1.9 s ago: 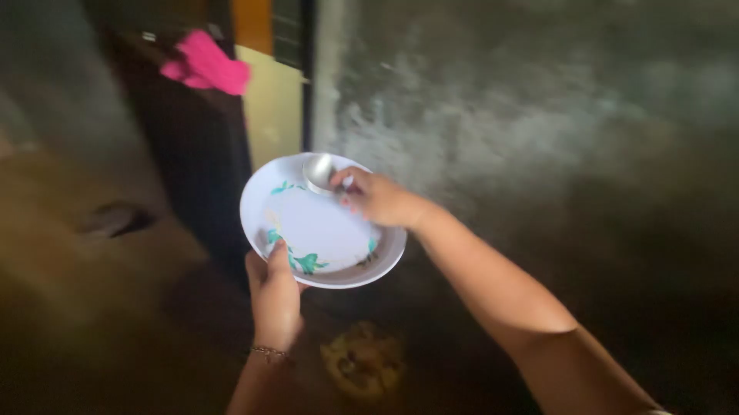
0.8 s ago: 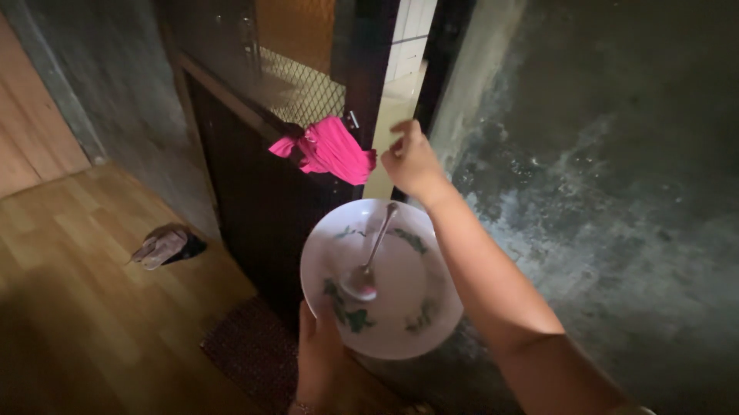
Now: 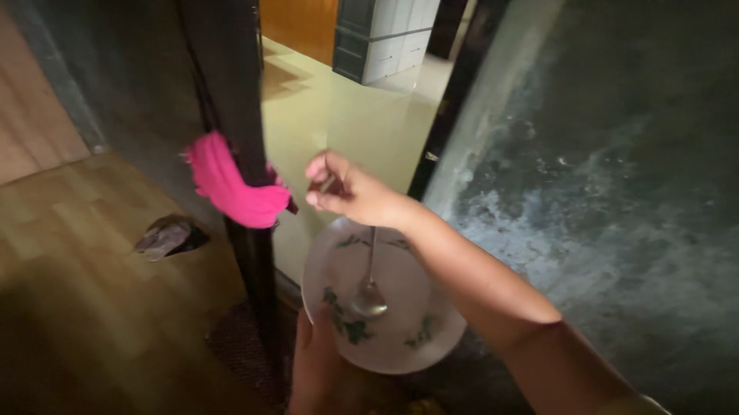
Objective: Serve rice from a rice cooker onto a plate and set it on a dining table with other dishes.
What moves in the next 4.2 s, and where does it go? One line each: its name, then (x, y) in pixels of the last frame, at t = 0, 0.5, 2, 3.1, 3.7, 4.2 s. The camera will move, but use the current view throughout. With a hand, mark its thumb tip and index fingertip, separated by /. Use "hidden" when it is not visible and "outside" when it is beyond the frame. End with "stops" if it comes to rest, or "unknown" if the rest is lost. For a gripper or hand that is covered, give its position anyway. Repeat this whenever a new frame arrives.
white serving plate with green leaf pattern: (383, 295) (304, 272) (319, 67) (355, 0) outside outside
large metal serving spoon: (371, 280) (285, 260) (326, 46) outside outside outside
dark screen door with pink cloth: (231, 184) (88, 192) hidden hidden hidden hidden
left hand: (323, 307)/(327, 295) (250, 290)/(256, 278) (292, 65)/(296, 73) outside/(336, 3) outside outside
right hand: (313, 201)/(310, 177) (304, 241)/(282, 233) (335, 59)/(338, 60) outside outside outside

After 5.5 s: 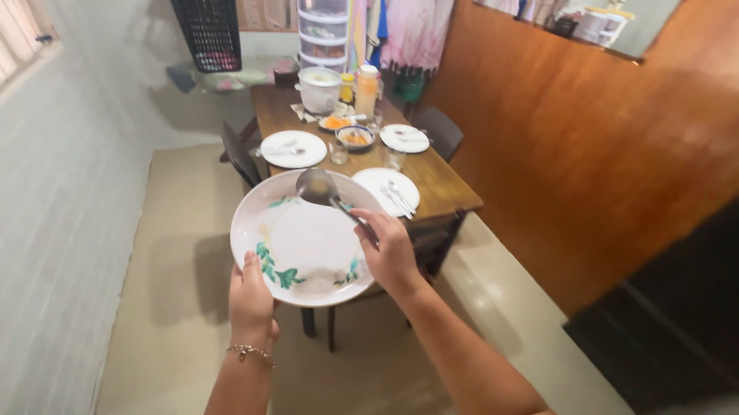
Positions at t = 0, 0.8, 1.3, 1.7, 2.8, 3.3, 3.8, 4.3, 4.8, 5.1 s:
white serving plate with green leaf pattern: (309, 237) (200, 95) (205, 60) (226, 40) (256, 89) (281, 115) stops
large metal serving spoon: (333, 201) (223, 88) (224, 55) (239, 35) (267, 78) (292, 106) (294, 110) (311, 68) (310, 55) (316, 56)
left hand: (248, 255)/(259, 248) (170, 107)/(186, 118) (182, 67)/(197, 79) (206, 50)/(217, 59) (250, 84)/(257, 93) (274, 110)/(279, 115) (277, 108)/(283, 108) (315, 54)/(318, 55) (326, 69)/(326, 69) (319, 51)/(317, 53)
right hand: (357, 231)/(354, 214) (235, 107)/(234, 97) (230, 72)/(230, 63) (243, 48)/(245, 41) (257, 84)/(264, 84) (281, 111)/(288, 112) (282, 114)/(289, 116) (298, 74)/(304, 74) (299, 59)/(306, 61) (307, 61)/(315, 60)

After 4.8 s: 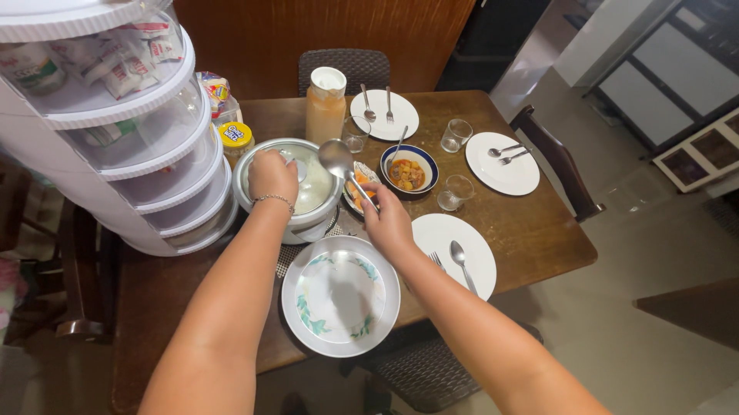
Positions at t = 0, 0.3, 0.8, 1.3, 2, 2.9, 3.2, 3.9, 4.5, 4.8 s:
large metal serving spoon: (348, 174) (344, 162) (289, 177) (270, 205) (281, 173) (312, 169) (308, 172) (298, 179) (305, 189) (305, 189)
glass rice cooker lid: (293, 175) (276, 174) (222, 249) (214, 292) stops
left hand: (295, 165)/(284, 166) (274, 155)/(261, 164) (214, 233)/(197, 248) (214, 279)/(203, 293) (232, 249)/(198, 245) (301, 222)/(234, 178) (301, 223)/(233, 179) (301, 224)/(235, 180) (303, 221)/(237, 179) (311, 221)/(252, 175)
right hand: (363, 202)/(362, 188) (361, 186)/(360, 170) (312, 193)/(303, 179) (294, 214)/(289, 208) (307, 183)/(303, 179) (340, 187)/(341, 185) (334, 199)/(335, 197) (324, 202)/(325, 198) (321, 196)/(319, 192) (330, 198)/(328, 193)

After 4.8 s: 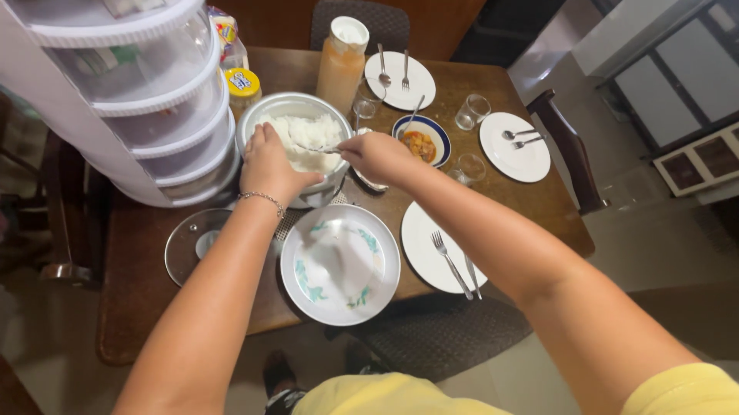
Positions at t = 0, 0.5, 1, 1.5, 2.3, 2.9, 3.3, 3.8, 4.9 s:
large metal serving spoon: (318, 148) (359, 221) (360, 238) (349, 242) (374, 177) (325, 114) (325, 130) (326, 146) (336, 149)
portion of white rice: (307, 133) (344, 208) (347, 226) (340, 257) stops
left hand: (321, 182)/(262, 126) (334, 230)/(325, 196) (335, 244)/(332, 220) (326, 256)/(323, 237) (351, 209)/(349, 199) (313, 189)/(263, 146) (309, 187)/(258, 147) (308, 188)/(259, 148) (301, 159)/(296, 146)
right hand: (344, 159)/(341, 154) (373, 231)/(369, 222) (375, 252)/(371, 241) (375, 261)/(363, 247) (405, 190)/(393, 187) (355, 131)/(341, 107) (349, 144)/(352, 138) (345, 167)/(346, 163) (360, 160)/(351, 154)

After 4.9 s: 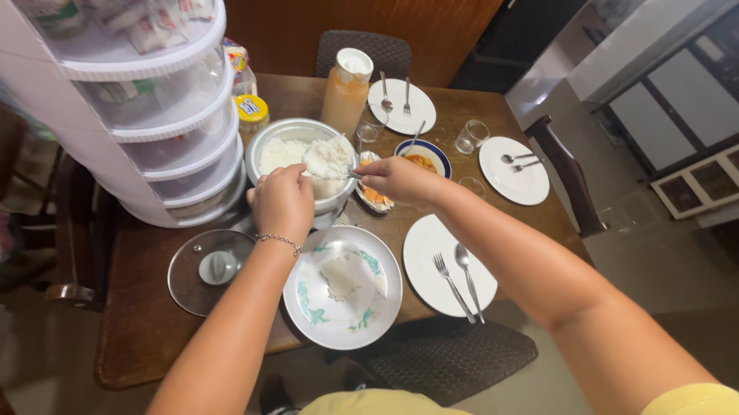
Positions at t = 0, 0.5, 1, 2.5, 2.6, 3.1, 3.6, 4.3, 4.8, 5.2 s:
large metal serving spoon: (341, 171) (371, 243) (360, 259) (376, 194) (363, 173) (337, 161) (333, 167) (331, 174) (331, 173) (328, 180)
left hand: (307, 180)/(303, 167) (336, 249)/(336, 252) (329, 279)/(332, 270) (327, 210)/(325, 204) (317, 196)/(312, 186) (308, 209)/(277, 176) (307, 202)/(295, 177) (300, 202)/(280, 170) stops
right hand: (364, 182)/(355, 175) (394, 255)/(381, 245) (388, 288)/(371, 264) (405, 214)/(392, 202) (392, 190)/(381, 180) (345, 143)/(348, 145) (336, 143)/(342, 152) (330, 162)/(338, 159) (336, 170)/(348, 165) (336, 178)/(338, 176)

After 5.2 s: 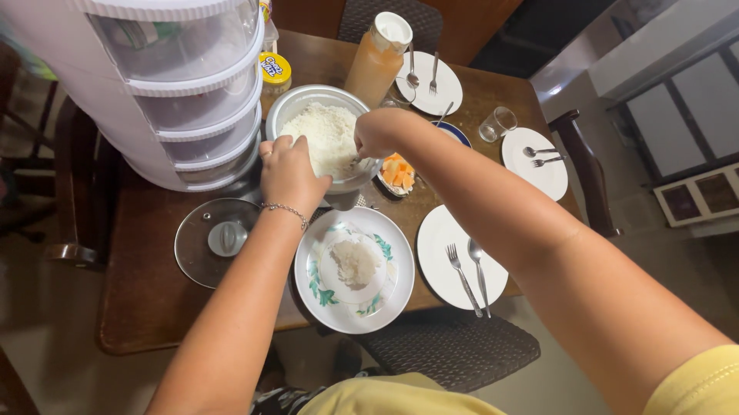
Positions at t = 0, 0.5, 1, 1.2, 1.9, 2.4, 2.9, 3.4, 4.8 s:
large metal serving spoon: (356, 159) (358, 161) (360, 169) (361, 168) (369, 163) (370, 161) (372, 161) (359, 163) (364, 151)
right hand: (365, 158)/(365, 156) (367, 169)/(367, 168) (369, 171)/(370, 170) (368, 171)/(369, 171) (375, 168)/(373, 164) (375, 167)/(372, 162) (381, 164)/(379, 159) (382, 167)/(379, 165) (387, 158)/(383, 153)

